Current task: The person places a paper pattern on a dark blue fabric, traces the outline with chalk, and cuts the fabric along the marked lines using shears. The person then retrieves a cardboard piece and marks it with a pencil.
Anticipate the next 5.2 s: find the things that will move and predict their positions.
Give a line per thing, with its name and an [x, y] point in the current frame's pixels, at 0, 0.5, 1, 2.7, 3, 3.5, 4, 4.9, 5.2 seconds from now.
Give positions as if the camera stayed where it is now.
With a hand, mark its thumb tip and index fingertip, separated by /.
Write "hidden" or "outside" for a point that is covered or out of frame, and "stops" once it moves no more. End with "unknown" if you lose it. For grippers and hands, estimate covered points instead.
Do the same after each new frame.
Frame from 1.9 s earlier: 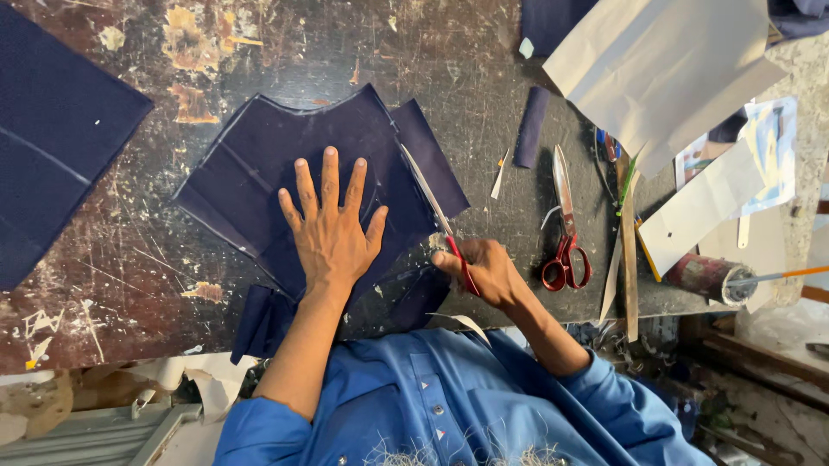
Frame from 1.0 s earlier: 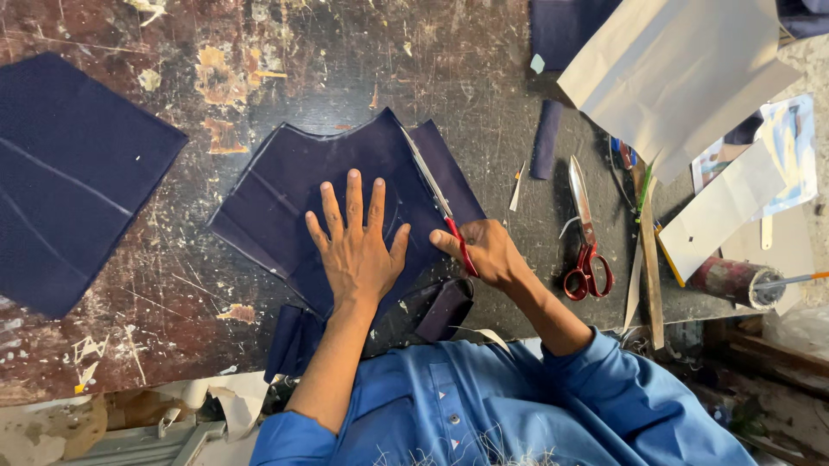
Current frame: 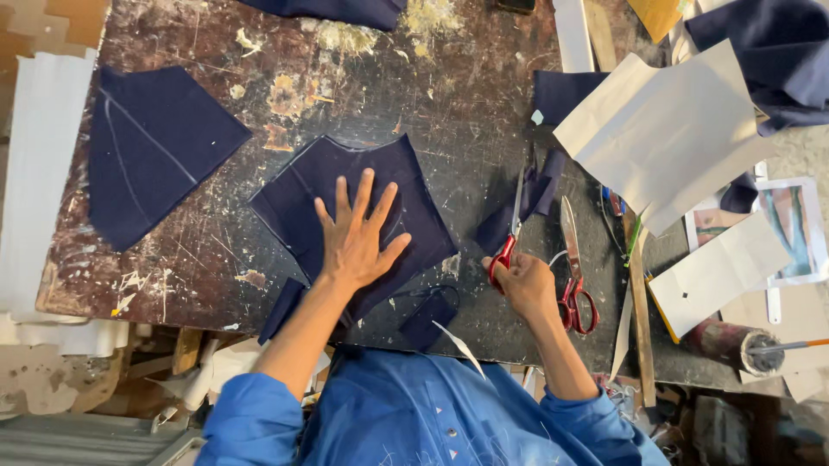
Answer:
navy fabric panel with curved cutout: [350, 214] [389, 162] [430, 96] stops
tapered navy fabric piece with chalk lines: [155, 149] [155, 149] [155, 149] [155, 149] [155, 149] [177, 140] [180, 146] [227, 62] [438, 82]
left hand: [406, 238]/[394, 188] [431, 199]/[419, 153] [440, 280]/[448, 255] [321, 343]/[332, 335] [245, 305]/[254, 294] [173, 195]/[156, 165] [178, 125]/[142, 79] [209, 40]/[244, 50] [349, 6]/outside
right hand: [489, 260]/[499, 268] [500, 307]/[521, 281] [461, 337]/[472, 316] [438, 358]/[438, 343] [442, 339]/[444, 325] [445, 300]/[454, 288] stops

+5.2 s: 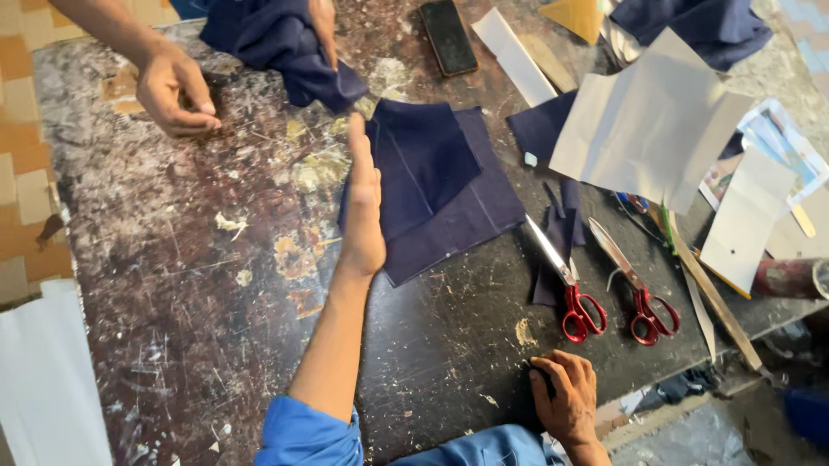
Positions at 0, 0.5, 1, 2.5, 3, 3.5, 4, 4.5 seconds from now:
red-handled shears with shiny blades: [570, 281] [570, 281] [571, 286] [710, 276] stops
left hand: [369, 190]/[351, 127] [397, 340]/[399, 317] [483, 355]/[489, 341] unknown
right hand: [533, 372]/[536, 357] [535, 375]/[538, 361] [568, 318]/[578, 296] unknown

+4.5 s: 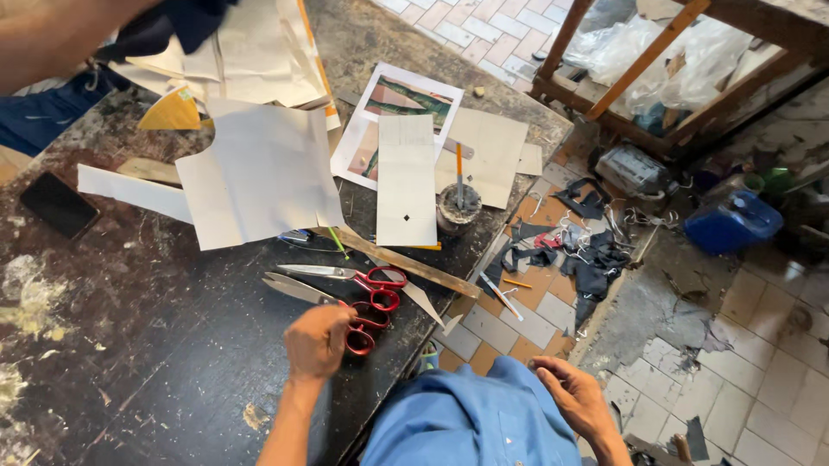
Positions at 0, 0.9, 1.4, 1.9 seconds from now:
cream paper pattern: [259, 175] [272, 166] [317, 173] [398, 185]
left hand: [345, 314]/[347, 315] [210, 201]/[207, 199] unknown
right hand: [542, 373]/[534, 364] [554, 364]/[551, 355] [551, 403]/[551, 397] outside

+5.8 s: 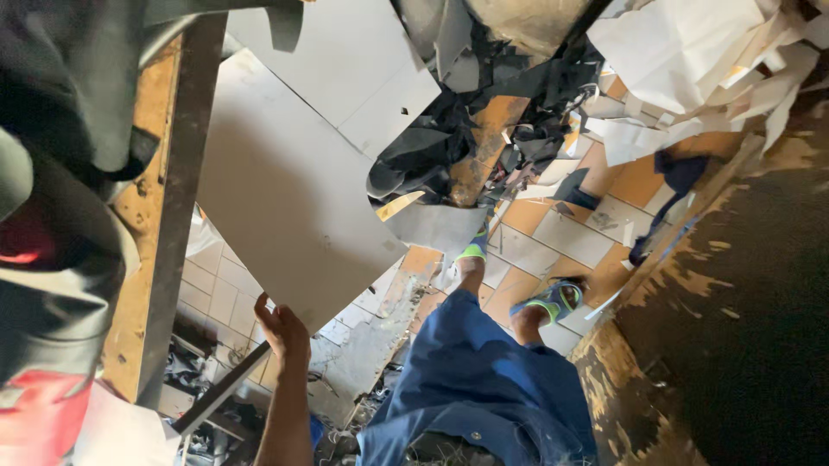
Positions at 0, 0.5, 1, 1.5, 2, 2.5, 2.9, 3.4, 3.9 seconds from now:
grey cardboard pattern piece: [288, 194] [316, 267] [383, 318] [365, 293] [154, 329] hidden hidden hidden hidden
red and black leather bag: [45, 349] [45, 349] [45, 349] [45, 349] [45, 349] [45, 349] outside outside outside
left hand: [281, 304]/[270, 290] [305, 371]/[287, 353] [359, 436]/[338, 414] [338, 400]/[311, 379] [262, 331]/[222, 302] outside outside outside outside

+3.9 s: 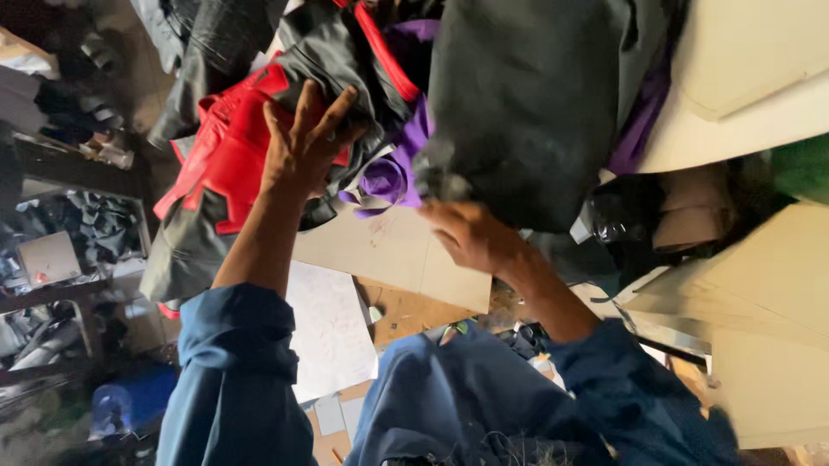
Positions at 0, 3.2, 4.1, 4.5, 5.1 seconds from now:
red and black leather bag: [253, 149] [287, 119] stops
purple cloth bag: [402, 155] [443, 18] outside outside [508, 4]
cream cardboard sheet with diamond hole: [402, 256] [402, 202] [420, 231] stops
creased pale paper piece: hidden [565, 88] [527, 120] [473, 68] [510, 121]
glossy black Aqua package: [624, 214] [624, 214] [624, 214] [624, 214] [618, 156]
left hand: [317, 177]/[363, 123] [381, 262]/[403, 217] [430, 70]/[468, 46] [478, 29]/[477, 9] [493, 94]/[501, 51]
right hand: [434, 225]/[420, 199] outside [539, 158]/[585, 139] [443, 74]/[475, 51] [618, 184]/[684, 149]

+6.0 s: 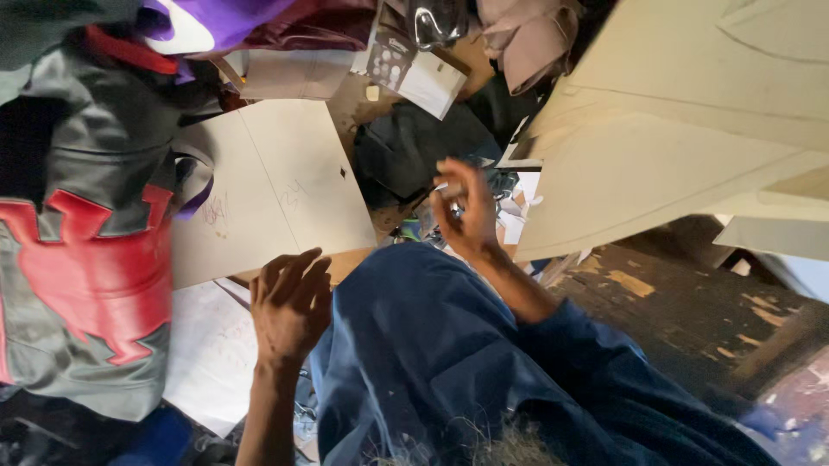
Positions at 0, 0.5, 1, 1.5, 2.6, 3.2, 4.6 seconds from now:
small folded navy fabric scrap: hidden hidden hidden [790, 449] [815, 438] [785, 394] hidden
left hand: [322, 276]/[325, 262] [345, 267]/[332, 244] [411, 356]/[398, 326] [483, 369]/[478, 348] [655, 237]/[640, 235] [687, 255]/[675, 250] [742, 214]/[733, 211]
right hand: [439, 197]/[449, 169] [466, 300]/[464, 296] [470, 400]/[468, 392] [742, 414]/[757, 413] [820, 431]/outside [766, 390]/[783, 400] outside

